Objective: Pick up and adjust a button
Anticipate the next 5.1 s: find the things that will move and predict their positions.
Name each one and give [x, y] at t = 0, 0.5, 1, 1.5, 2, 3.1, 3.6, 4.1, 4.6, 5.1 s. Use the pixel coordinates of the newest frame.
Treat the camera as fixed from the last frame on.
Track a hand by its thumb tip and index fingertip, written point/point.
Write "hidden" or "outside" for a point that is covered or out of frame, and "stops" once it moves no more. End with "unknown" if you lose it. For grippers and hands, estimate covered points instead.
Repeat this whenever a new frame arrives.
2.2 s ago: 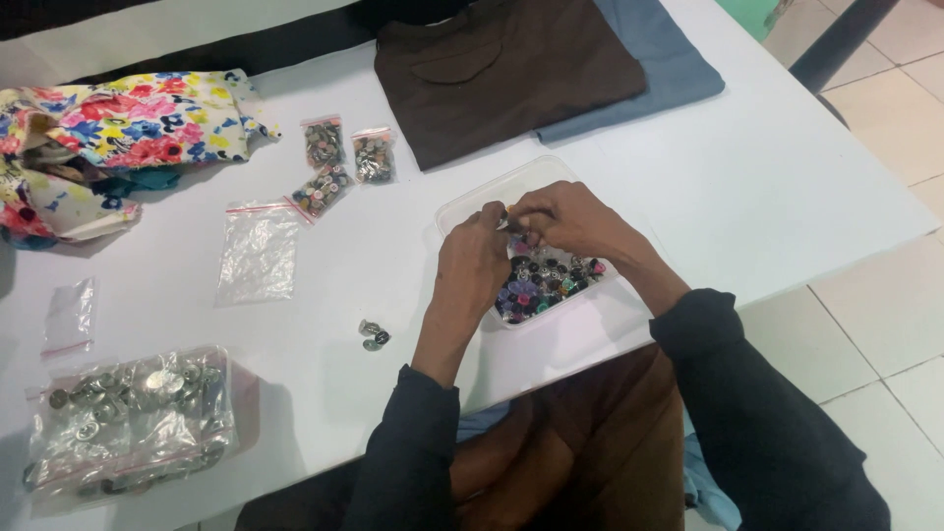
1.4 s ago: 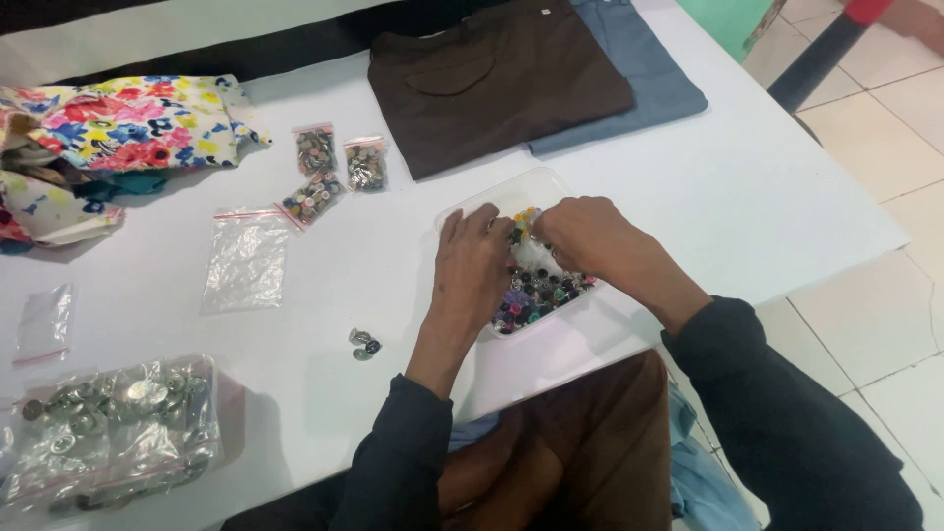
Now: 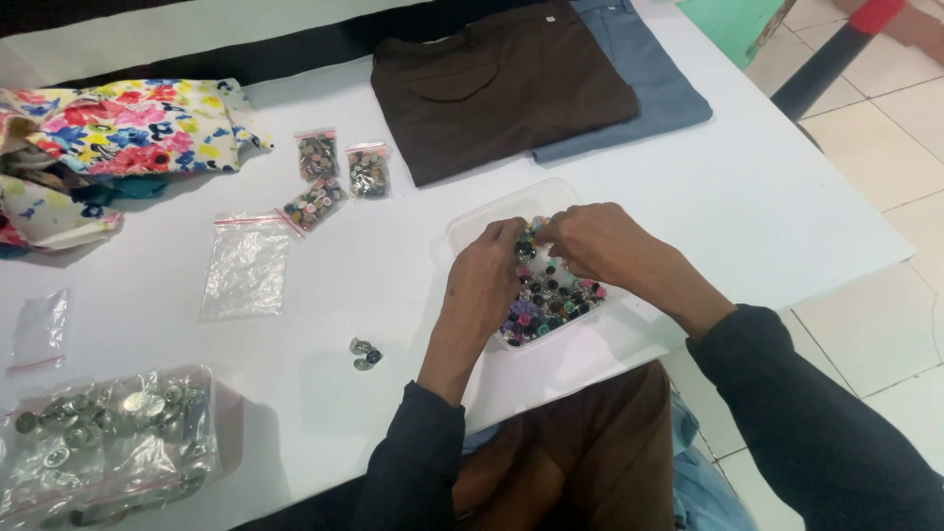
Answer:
left hand: [505, 263]/[521, 226] [524, 260]/[526, 237] [523, 262]/[530, 240] [512, 261]/[524, 252] [518, 239]/[526, 231] [353, 388]/[354, 381] [348, 387]/[345, 383] [348, 388]/[342, 380] [352, 390]/[345, 373] [357, 394]/[325, 378]
right hand: [561, 248]/[546, 243] [543, 240]/[527, 241] [580, 235]/[564, 235] [564, 243]/[563, 250] [549, 229]/[539, 233] [364, 379]/[365, 374] [367, 380]/[369, 356] [367, 378]/[368, 353] [375, 372]/[373, 351] [406, 392]/[398, 368]

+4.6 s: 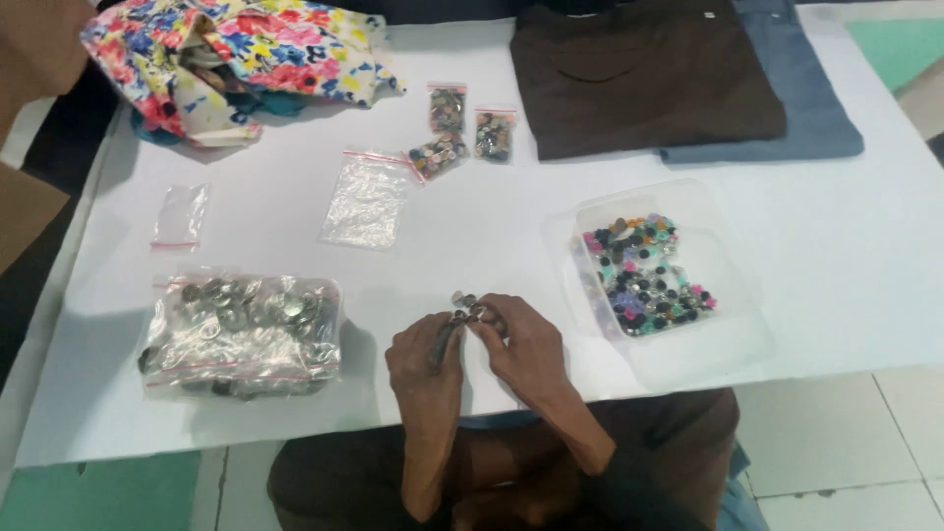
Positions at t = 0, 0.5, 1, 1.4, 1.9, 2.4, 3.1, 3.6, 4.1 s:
left hand: [457, 334]/[452, 317] [477, 338]/[456, 314] [632, 292]/[648, 282] [635, 308]/[641, 293] [629, 293]/[641, 268] [653, 260]/[658, 247] [650, 257]/[652, 244] [663, 270]/[668, 263] [669, 259]/[677, 250]
right hand: [479, 323]/[481, 302] [528, 348]/[527, 323] [674, 258]/[659, 248] [678, 255]/[653, 246] [674, 282]/[673, 277] [691, 254]/[672, 248] [680, 266]/[670, 272] [689, 258]/[674, 261] [689, 240]/[677, 247]

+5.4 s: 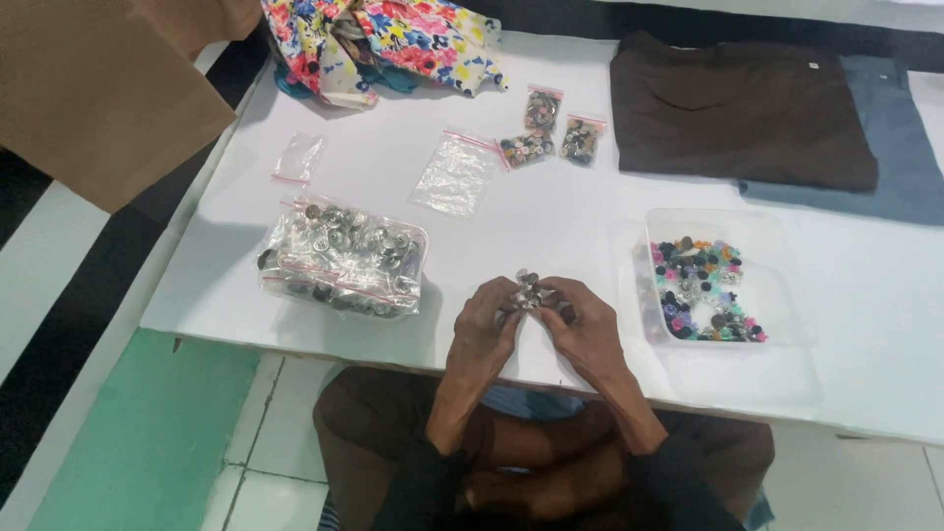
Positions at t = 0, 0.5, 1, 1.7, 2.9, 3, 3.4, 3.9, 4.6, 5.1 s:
small clear zip bag with red seal: [299, 156] [299, 156] [299, 156] [299, 156] [299, 156] [364, 192] [388, 206] [393, 215] [403, 187] [462, 161]
left hand: [518, 311]/[519, 290] [515, 316]/[514, 290] [511, 319]/[517, 297] [467, 377]/[458, 381] [336, 227]/[338, 209] [336, 227]/[341, 211] [349, 244]/[355, 219] [338, 236]/[329, 202] [294, 212]/[310, 211] [400, 197]/[388, 153]
right hand: [535, 308]/[541, 284] [529, 318]/[538, 280] [523, 317]/[531, 278] [514, 330]/[527, 293] [415, 249]/[385, 225] [408, 234]/[374, 210] [411, 231]/[380, 210] [415, 228]/[404, 213] [428, 191]/[414, 181] [484, 163]/[460, 153]

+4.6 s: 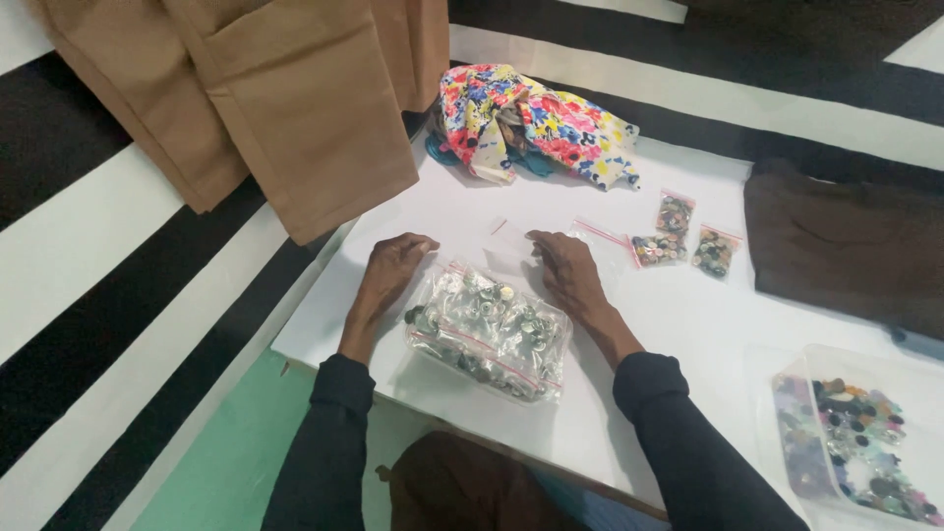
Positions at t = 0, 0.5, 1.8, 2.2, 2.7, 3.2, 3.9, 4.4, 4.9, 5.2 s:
small clear zip bag with red seal: [510, 240] [606, 225] [616, 259] [610, 251] [615, 246] [608, 233] [642, 228] [672, 230] stops
left hand: [427, 243]/[437, 245] [571, 245]/[567, 208] [599, 271]/[589, 275] [598, 279]/[591, 278] [583, 266]/[580, 261] [567, 262]/[572, 258] [606, 264]/[604, 241] [614, 266]/[608, 255] [625, 268]/[609, 241] [604, 256]/[608, 246]
right hand: [543, 247]/[533, 236] [628, 231]/[607, 219] [614, 255]/[647, 234] [593, 266]/[596, 260] [611, 265]/[607, 258] [589, 285]/[585, 273] [615, 266]/[616, 267] [635, 255]/[626, 265] [622, 270]/[626, 253] [620, 272]/[617, 260]

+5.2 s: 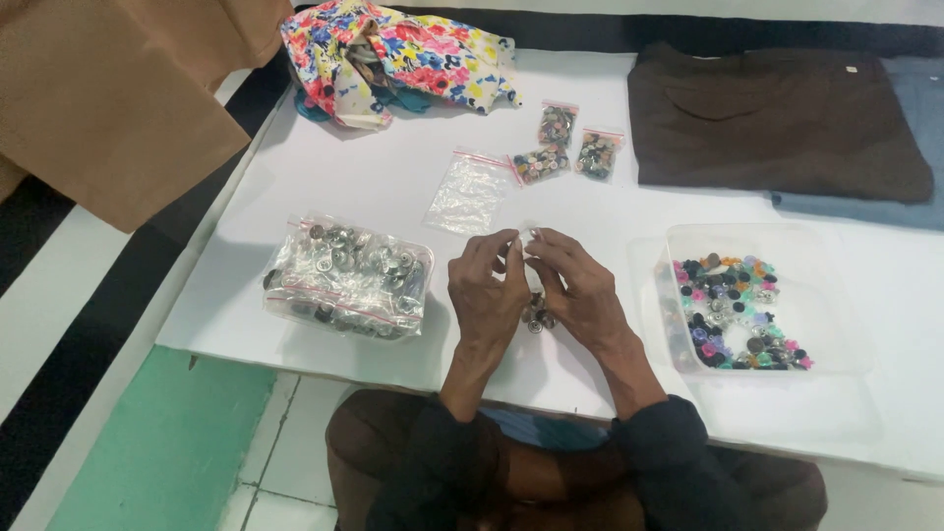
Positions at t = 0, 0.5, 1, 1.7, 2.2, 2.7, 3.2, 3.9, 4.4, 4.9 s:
small clear zip bag with red seal: [524, 242] [509, 243] [503, 238] [500, 237] [498, 242] [498, 247] [495, 246] [498, 255] [514, 258] [515, 261]
small metal button: hidden hidden [538, 282] [552, 287] [547, 286] [500, 243] hidden hidden hidden hidden
small metal button: hidden hidden hidden hidden hidden hidden hidden [532, 288] [520, 263] [515, 256]
left hand: [517, 244]/[518, 232] [503, 238]/[509, 235] [483, 236]/[493, 234] [476, 238]/[486, 234] [480, 240]/[488, 233] [483, 242]/[490, 241] [475, 239]/[483, 245] [475, 245]/[485, 246] [492, 254]/[498, 254] [506, 262]/[506, 266]
right hand: [534, 260]/[525, 249] [531, 255]/[513, 241] [545, 297]/[538, 281] [552, 294]/[549, 279] [550, 287]/[551, 279] [513, 248]/[505, 240] [518, 250]/[500, 243] [546, 288]/[534, 276] [527, 267]/[516, 252] [528, 262]/[514, 250]

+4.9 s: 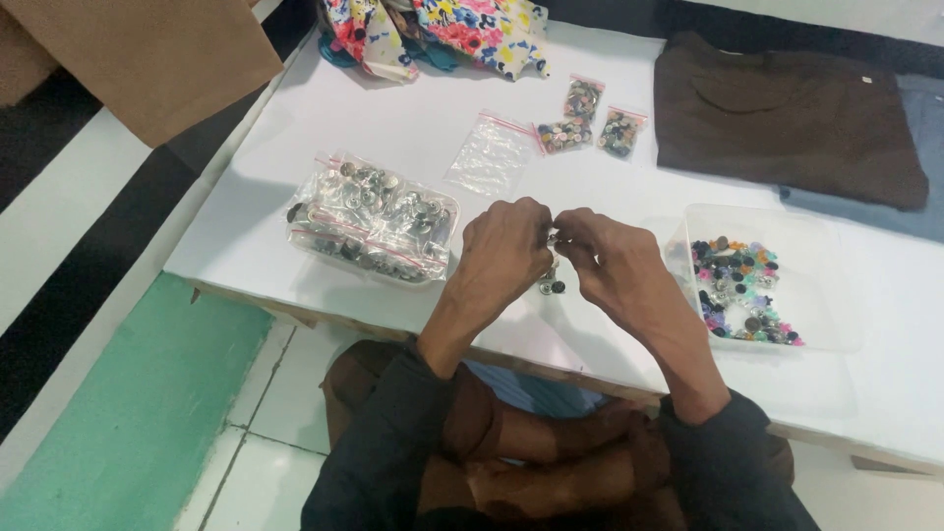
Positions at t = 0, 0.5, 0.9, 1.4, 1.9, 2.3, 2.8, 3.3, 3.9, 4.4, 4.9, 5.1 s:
small clear zip bag with red seal: [550, 240] [546, 236] [536, 238] [544, 241] [546, 241] [535, 239] [529, 239] [538, 239] [515, 228] [515, 230] stops
dark round button: [558, 288] [558, 288] [557, 279] [576, 247] [549, 240] hidden hidden hidden hidden hidden hidden hidden
small metal button: hidden hidden hidden [550, 264] [550, 264] [550, 264] [554, 258] [539, 227] hidden hidden hidden hidden
shiny silver button: [544, 288] [544, 288] [544, 288] [544, 288] [544, 288] [544, 288] [544, 288] [544, 288] [544, 288] [541, 280] [559, 232] [524, 215]
left hand: [541, 239]/[539, 244] [554, 237]/[540, 237] [520, 228]/[527, 233] [523, 232]/[530, 232] [536, 242]/[540, 235] [515, 230]/[524, 226] [511, 227]/[519, 230] [525, 240]/[531, 238] [497, 221]/[506, 218] [499, 222]/[507, 221] [511, 225]/[518, 224] [511, 227]/[521, 227]
right hand: [566, 241]/[552, 228] [560, 236]/[557, 229] [561, 284]/[551, 272] [583, 253]/[580, 242] [561, 243]/[550, 233] [577, 240]/[566, 229] [566, 259]/[554, 250] [554, 244]/[541, 230] [538, 282]/[534, 268] [549, 289]/[541, 279] [560, 224]/[561, 216] [530, 219]/[531, 206]

